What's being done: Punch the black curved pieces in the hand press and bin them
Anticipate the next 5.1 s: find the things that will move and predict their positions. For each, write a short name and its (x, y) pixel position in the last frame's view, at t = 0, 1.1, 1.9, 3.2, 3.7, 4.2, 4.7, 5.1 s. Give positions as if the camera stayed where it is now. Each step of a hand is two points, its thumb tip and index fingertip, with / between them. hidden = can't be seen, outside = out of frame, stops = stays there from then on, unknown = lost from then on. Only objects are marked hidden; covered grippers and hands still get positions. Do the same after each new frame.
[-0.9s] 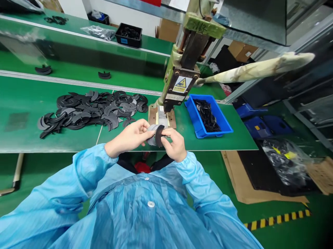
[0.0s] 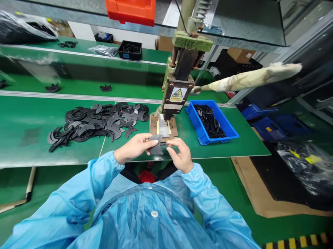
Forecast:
tape-wrapped press lever: (250, 78) (250, 78) (250, 78) (250, 78) (250, 78) (250, 78) (246, 84) (213, 118)
thin black strip: hidden hidden (206, 128) (157, 173) (160, 162) (157, 128) (164, 124) (163, 124)
left hand: (159, 141)/(157, 143) (139, 129)/(136, 138) (144, 146)/(139, 151) (151, 178)/(154, 173) (161, 164)/(155, 165) (157, 126)/(151, 123) (162, 125)/(162, 126) (160, 127)/(161, 123)
right hand: (169, 148)/(168, 142) (191, 140)/(185, 139) (203, 126)/(206, 123) (158, 174)/(157, 162) (162, 163)/(158, 154) (211, 126)/(222, 111) (266, 71)/(244, 69) (207, 135)/(210, 142)

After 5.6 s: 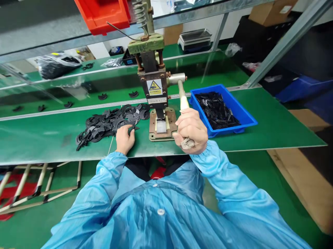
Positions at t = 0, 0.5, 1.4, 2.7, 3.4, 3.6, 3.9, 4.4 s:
tape-wrapped press lever: (184, 107) (185, 106) (181, 104) stops
black curved piece: (133, 128) (136, 130) (143, 135) (157, 116) (157, 119) stops
left hand: (134, 130)/(133, 126) (135, 134)/(133, 133) (143, 137)/(146, 135) (162, 119)/(156, 119) (154, 132)/(155, 131) (124, 138)/(126, 136) (112, 134)/(115, 128) (119, 132)/(123, 129)
right hand: (172, 134)/(181, 138) (171, 134)/(181, 138) (174, 134)/(179, 128) (174, 128)/(181, 131) (175, 129)/(185, 131) (175, 128)/(188, 131) (174, 128)/(188, 131) (174, 128)/(185, 131)

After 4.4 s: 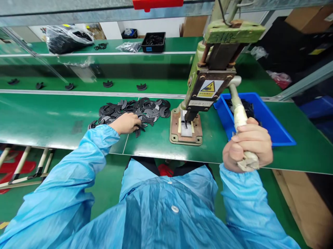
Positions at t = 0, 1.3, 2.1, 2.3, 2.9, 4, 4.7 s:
tape-wrapped press lever: (240, 116) (242, 117) (241, 117) (241, 116) outside stops
black curved piece: (186, 124) (186, 124) (186, 124) (186, 124) (181, 127) (181, 151) (183, 156)
black curved piece: (140, 128) (179, 119) (179, 119) (179, 120) (173, 127) (174, 148) (177, 151)
left hand: (137, 128)/(140, 126) (182, 121)/(176, 121) (184, 122)/(175, 121) (184, 122)/(177, 122) (180, 125)/(172, 128) (185, 149)/(175, 150) (179, 146)/(170, 150)
right hand: (230, 145)/(235, 148) (234, 147)/(235, 150) (237, 148)/(236, 150) (236, 148)/(235, 150) (243, 114)/(269, 96) (180, 152)/(180, 150) (180, 155)/(179, 155)

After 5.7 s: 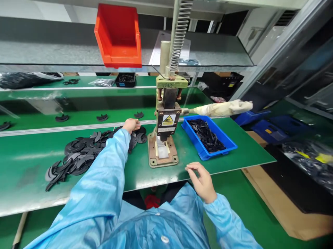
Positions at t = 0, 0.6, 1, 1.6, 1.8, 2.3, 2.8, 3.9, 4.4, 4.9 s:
tape-wrapped press lever: (220, 109) (220, 109) (220, 109) (220, 109) (220, 109) (220, 109) (220, 109) (220, 109) (215, 120) (191, 138)
thin black strip: hidden hidden (203, 138) (188, 145) (173, 151) (167, 154) (167, 167) (160, 162) (161, 143) hidden
left hand: (141, 119)/(139, 120) (147, 165)/(145, 172) (150, 167)/(146, 173) (162, 163)/(159, 161) (176, 153)/(172, 149) (169, 150)/(164, 156) (165, 166)/(162, 169) (156, 164)/(157, 162) (155, 147)/(159, 146) (151, 153)/(156, 150)
right hand: (190, 170)/(188, 169) (200, 140)/(203, 137) (200, 140)/(204, 137) (190, 148)/(191, 146) (178, 153)/(178, 154) (201, 144)/(202, 138) (169, 171)/(169, 167) (178, 163)/(177, 157) (227, 118)/(207, 118) (192, 165)/(196, 167)

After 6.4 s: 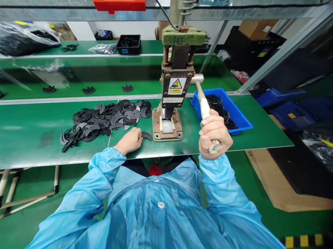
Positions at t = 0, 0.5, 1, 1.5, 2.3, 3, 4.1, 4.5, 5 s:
black curved piece: (146, 136) (149, 125) (162, 115) (160, 114) (165, 120) stops
black curved piece: hidden hidden hidden hidden hidden (73, 137) (146, 125) (147, 121) (159, 117)
left hand: (141, 138)/(140, 138) (151, 126)/(146, 125) (166, 118)/(160, 119) (167, 121)/(163, 119) (118, 137)/(117, 132) (76, 139)/(75, 133) (147, 132)/(143, 132) (151, 124)/(147, 123) (162, 117)/(158, 119)
right hand: (202, 137)/(204, 139) (200, 136)/(203, 140) (199, 137)/(203, 140) (201, 138)/(203, 140) (203, 138)/(212, 135) (202, 139)/(212, 136) (201, 135)/(204, 138) stops

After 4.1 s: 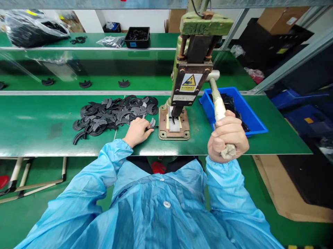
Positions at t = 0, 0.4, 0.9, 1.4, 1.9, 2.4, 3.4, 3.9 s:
tape-wrapped press lever: (220, 109) (219, 109) (218, 108) (219, 108) (218, 107) (295, 50) stops
black curved piece: (173, 120) (173, 120) (173, 120) (173, 120) (173, 120) (167, 124) (174, 146) (177, 147)
black curved piece: (152, 123) (153, 119) (166, 115) (167, 116) (167, 117) (158, 125) (164, 143) (167, 145)
left hand: (153, 130)/(149, 130) (158, 122)/(154, 121) (170, 116)/(165, 117) (171, 118)/(164, 116) (172, 118)/(166, 118) (165, 121)/(159, 125) (172, 145)/(163, 146) (176, 143)/(165, 145)
right hand: (214, 139)/(217, 142) (216, 138)/(217, 141) (216, 138)/(217, 142) (217, 139)/(218, 143) (217, 137)/(219, 141) (212, 105)/(228, 89) (169, 148)/(172, 143) (172, 146)/(172, 144)

